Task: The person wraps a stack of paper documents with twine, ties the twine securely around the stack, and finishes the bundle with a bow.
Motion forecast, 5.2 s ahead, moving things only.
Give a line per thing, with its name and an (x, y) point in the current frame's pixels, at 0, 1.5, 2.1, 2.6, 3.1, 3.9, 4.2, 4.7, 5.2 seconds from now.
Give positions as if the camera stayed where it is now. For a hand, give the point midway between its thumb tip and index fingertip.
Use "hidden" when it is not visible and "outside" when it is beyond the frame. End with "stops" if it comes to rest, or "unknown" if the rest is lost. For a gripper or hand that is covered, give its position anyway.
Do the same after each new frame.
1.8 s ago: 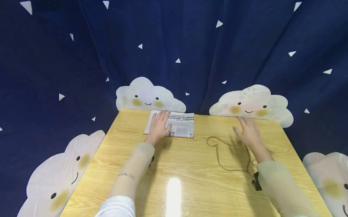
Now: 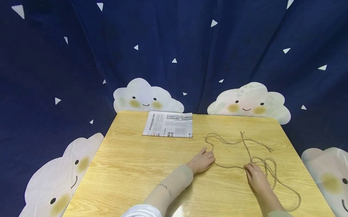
brown twine: (238, 167) (221, 164) (209, 163) (203, 161) (202, 160) (203, 159) (203, 160) (198, 158) (195, 156)
left hand: (215, 162) (175, 161) (151, 157) (139, 154) (135, 151) (171, 154) (169, 155) (158, 152) (151, 151)

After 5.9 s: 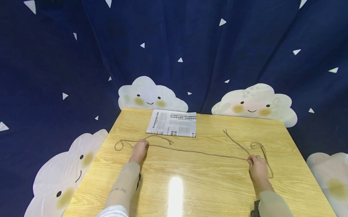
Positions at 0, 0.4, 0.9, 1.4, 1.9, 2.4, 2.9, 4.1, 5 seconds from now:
folded newspaper stack: (172, 123) (172, 123) (172, 123) (172, 123) (172, 123) (172, 123) (173, 123) (177, 126) (184, 134)
brown twine: (198, 153) (198, 151) (198, 150) (198, 148) (231, 150) stops
left hand: (150, 146) (148, 144) (149, 144) (150, 142) (149, 134) (150, 132) (151, 128) (152, 130) (169, 135)
right hand: (249, 160) (251, 160) (252, 159) (248, 156) (225, 145) (208, 137) (200, 136) (201, 135) (201, 149)

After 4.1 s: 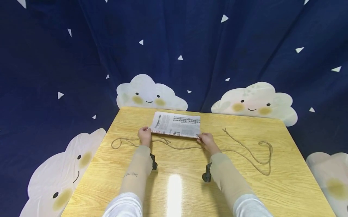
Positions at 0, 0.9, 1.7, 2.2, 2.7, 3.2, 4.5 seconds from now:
folded newspaper stack: (176, 125) (183, 134) (191, 144) (197, 147) (202, 148) stops
left hand: (151, 128) (168, 135) (178, 142) (184, 143) (186, 145) (186, 146) (184, 149)
right hand: (201, 134) (201, 149) (213, 145) (215, 151) (218, 153) (219, 153) (216, 153)

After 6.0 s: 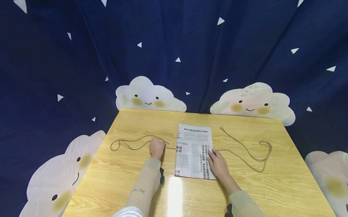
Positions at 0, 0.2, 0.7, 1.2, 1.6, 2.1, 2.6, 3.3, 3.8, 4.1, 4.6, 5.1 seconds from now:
brown twine: (222, 150) (222, 150) (222, 150) (221, 150) (221, 150) (223, 151) (224, 152) (221, 152) (193, 145) stops
left hand: (163, 144) (162, 145) (162, 145) (161, 142) (165, 138) (168, 136) (179, 131) (195, 148) (190, 151) (189, 150) (184, 147) (182, 148)

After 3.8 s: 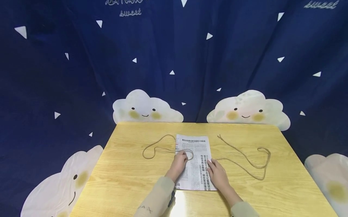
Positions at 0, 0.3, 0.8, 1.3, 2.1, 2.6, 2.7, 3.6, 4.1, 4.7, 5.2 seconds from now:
brown twine: (192, 154) (193, 154) (194, 153) (194, 154) (192, 154) (194, 157) (194, 156) (204, 155) (209, 155) (211, 157) (211, 157)
left hand: (189, 160) (188, 159) (183, 157) stops

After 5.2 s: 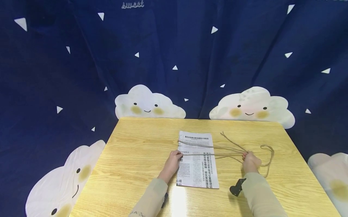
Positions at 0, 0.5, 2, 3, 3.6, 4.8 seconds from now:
brown twine: (213, 154) (213, 156) (213, 164) (217, 160) (220, 160) (224, 160)
left hand: (183, 155) (183, 155) (183, 156) (177, 155) stops

